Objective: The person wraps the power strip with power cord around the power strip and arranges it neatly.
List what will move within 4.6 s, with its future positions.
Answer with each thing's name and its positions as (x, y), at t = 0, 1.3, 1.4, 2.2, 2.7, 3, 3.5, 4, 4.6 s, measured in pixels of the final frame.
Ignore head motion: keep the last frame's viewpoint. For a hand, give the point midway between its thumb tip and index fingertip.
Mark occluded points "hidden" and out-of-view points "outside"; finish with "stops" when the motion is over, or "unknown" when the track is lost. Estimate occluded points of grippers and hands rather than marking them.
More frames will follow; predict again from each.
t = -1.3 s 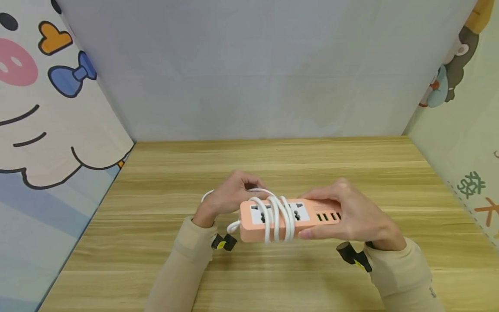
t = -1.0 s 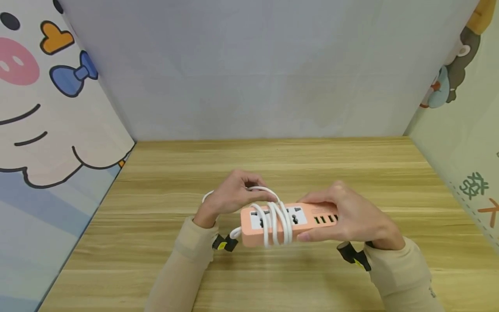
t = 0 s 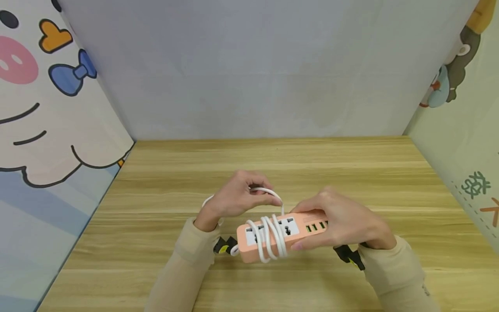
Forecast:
pink power strip with white cord: (285, 235) (283, 217) (282, 214) (285, 200) (286, 195) (287, 189) (289, 181) (289, 176) (292, 173)
left hand: (273, 199) (272, 197) (273, 196) (274, 195) (277, 197) (281, 199) (283, 206) stops
right hand: (286, 233) (285, 223) (285, 220) (288, 209) (286, 204) (288, 200) (290, 187) (291, 181) (293, 181)

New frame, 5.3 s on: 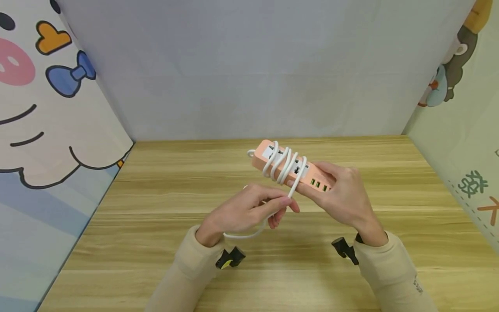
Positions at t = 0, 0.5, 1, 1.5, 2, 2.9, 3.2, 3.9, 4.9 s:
pink power strip with white cord: (296, 171) (300, 171) (303, 167) (302, 167) (300, 171) (297, 185) (298, 198) (295, 215) (295, 239)
left hand: (282, 208) (288, 208) (285, 206) (274, 203) (266, 202) (274, 191) (265, 191) (258, 203) (259, 209)
right hand: (293, 178) (298, 178) (302, 174) (301, 172) (300, 176) (295, 188) (297, 198) (295, 213) (298, 232)

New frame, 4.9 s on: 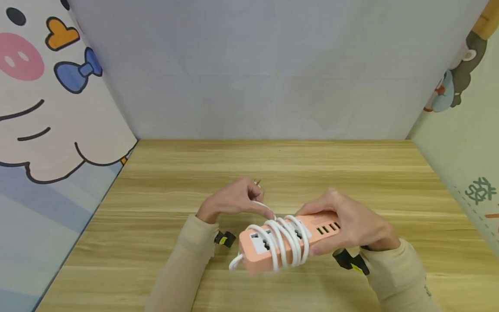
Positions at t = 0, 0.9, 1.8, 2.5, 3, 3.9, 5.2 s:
pink power strip with white cord: (292, 241) (292, 266) (292, 274) (290, 258) (298, 234) (301, 205) (306, 179)
left hand: (258, 209) (254, 187) (243, 172) (233, 167) (232, 169) (254, 193) (273, 195)
right hand: (294, 235) (294, 259) (297, 267) (298, 255) (301, 234) (301, 211) (306, 188)

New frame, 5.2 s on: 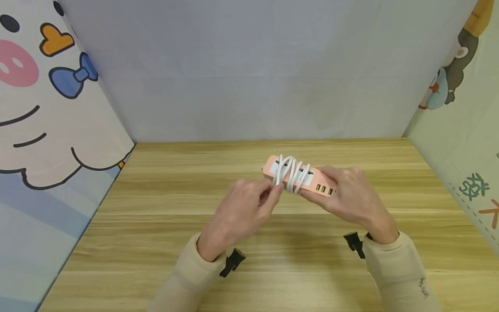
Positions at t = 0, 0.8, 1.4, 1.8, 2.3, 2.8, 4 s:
pink power strip with white cord: (302, 179) (303, 167) (312, 157) (314, 159) (311, 168) (305, 181) (293, 202)
left hand: (269, 195) (280, 195) (290, 197) (290, 199) (287, 199) (277, 201) unknown
right hand: (302, 187) (302, 175) (310, 164) (311, 165) (308, 174) (303, 185) (291, 204)

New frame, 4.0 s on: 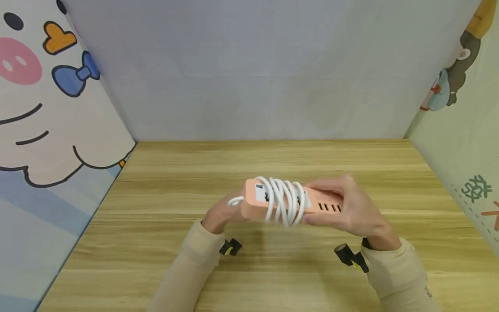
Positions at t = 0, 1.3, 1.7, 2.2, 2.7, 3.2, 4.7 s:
pink power strip with white cord: (295, 202) (284, 240) (283, 236) (281, 231) (281, 225) (282, 219) (286, 203)
right hand: (293, 205) (284, 237) (285, 234) (283, 234) (283, 229) (285, 224) (284, 209)

